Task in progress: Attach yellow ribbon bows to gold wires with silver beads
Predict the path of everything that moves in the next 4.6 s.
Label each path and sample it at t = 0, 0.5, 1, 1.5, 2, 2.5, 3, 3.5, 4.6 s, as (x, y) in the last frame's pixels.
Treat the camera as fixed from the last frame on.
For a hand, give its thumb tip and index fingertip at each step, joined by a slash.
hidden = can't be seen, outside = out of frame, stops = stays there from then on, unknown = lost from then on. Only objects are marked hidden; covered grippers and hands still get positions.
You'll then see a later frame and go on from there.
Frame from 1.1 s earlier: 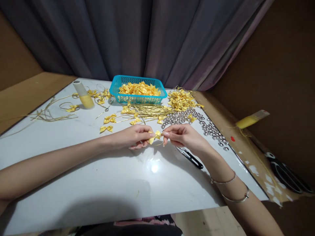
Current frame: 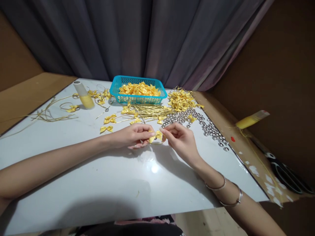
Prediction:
yellow ribbon bow with gold wire loop and silver bead: (157, 136) (156, 133) (156, 130) (151, 121) (153, 122) (155, 124) (155, 123) (156, 126) (157, 131)
left hand: (157, 134)/(150, 139) (156, 130)/(151, 137) (156, 129)/(151, 138) (150, 118)/(145, 127) (150, 119)/(141, 126) (153, 123)/(147, 131) (152, 121)/(146, 130) (154, 124)/(147, 133) (155, 128)/(150, 137)
right hand: (161, 129)/(165, 134) (161, 140)/(160, 146) (159, 143)/(157, 149) (162, 135)/(164, 134) (163, 134)/(159, 134) (166, 129)/(164, 128) (162, 134)/(162, 135) (161, 134)/(161, 135) (161, 136)/(162, 139)

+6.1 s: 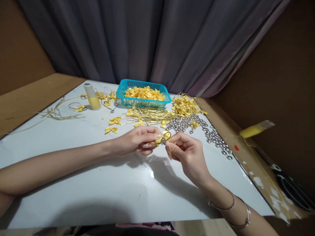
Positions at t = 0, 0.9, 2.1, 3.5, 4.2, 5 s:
yellow ribbon bow with gold wire loop and silver bead: (163, 138) (164, 144) (164, 143) (159, 152) (158, 157) (156, 159)
left hand: (163, 136)/(157, 143) (164, 141)/(159, 147) (163, 143)/(158, 150) (160, 151)/(152, 157) (161, 157)/(151, 161) (162, 155)/(151, 162)
right hand: (165, 142)/(169, 148) (168, 144)/(170, 152) (163, 143)/(168, 160) (187, 137)/(202, 141) (164, 146)/(164, 142) (155, 164)/(163, 159)

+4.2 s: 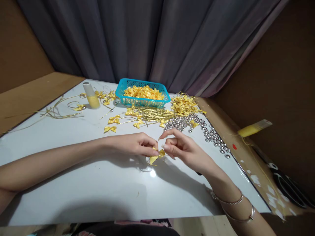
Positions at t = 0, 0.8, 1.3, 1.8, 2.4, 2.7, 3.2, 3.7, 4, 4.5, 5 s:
yellow ribbon bow with gold wire loop and silver bead: (157, 155) (154, 157) (155, 155) (153, 150) (148, 137) (148, 137) (146, 137) (148, 139) stops
left hand: (159, 155)/(150, 159) (160, 153)/(150, 160) (161, 156)/(152, 162) (156, 148)/(147, 155) (148, 135)/(143, 143) (146, 137)/(142, 146) (147, 135)/(143, 144) (148, 137)/(143, 145) stops
right hand: (163, 144)/(163, 140) (153, 162)/(161, 157) (154, 161)/(163, 158) (162, 139)/(159, 130) (155, 131)/(148, 145) (152, 128)/(148, 129) (154, 137)/(152, 139) (156, 142)/(152, 143) (158, 143)/(156, 146) (156, 147)/(157, 153) (154, 148)/(153, 155)

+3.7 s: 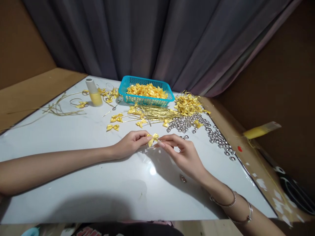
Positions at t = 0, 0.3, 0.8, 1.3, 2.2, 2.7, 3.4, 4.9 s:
right hand: (161, 143)/(156, 143) (163, 144)/(161, 147) (160, 147)/(161, 154) (159, 149)/(157, 155) (156, 149)/(158, 156) (156, 149)/(157, 156) (158, 149)/(157, 156) (159, 147)/(156, 150)

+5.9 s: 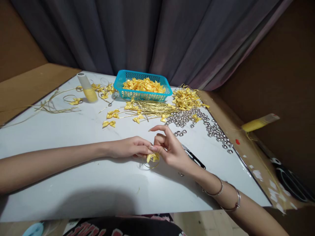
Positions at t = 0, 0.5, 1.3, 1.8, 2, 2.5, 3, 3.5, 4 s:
yellow ribbon bow with gold wire loop and silver bead: (152, 157) (151, 164) (152, 163) (154, 165) (153, 165) (153, 162) (154, 160) (153, 157) (152, 154)
left hand: (154, 153)/(148, 158) (154, 160)/(144, 166) (155, 156)/(146, 162) (154, 163)/(145, 169) (154, 163)/(147, 169) (153, 158)/(148, 165) (150, 161)/(146, 166) (151, 155)/(142, 162) (152, 152)/(145, 159)
right hand: (152, 145)/(151, 132) (158, 137)/(162, 130) (147, 155)/(165, 161) (159, 140)/(176, 154) (159, 141)/(177, 153) (154, 155)/(157, 158) (160, 160)/(155, 163) (157, 157)/(156, 160) (160, 152)/(148, 145)

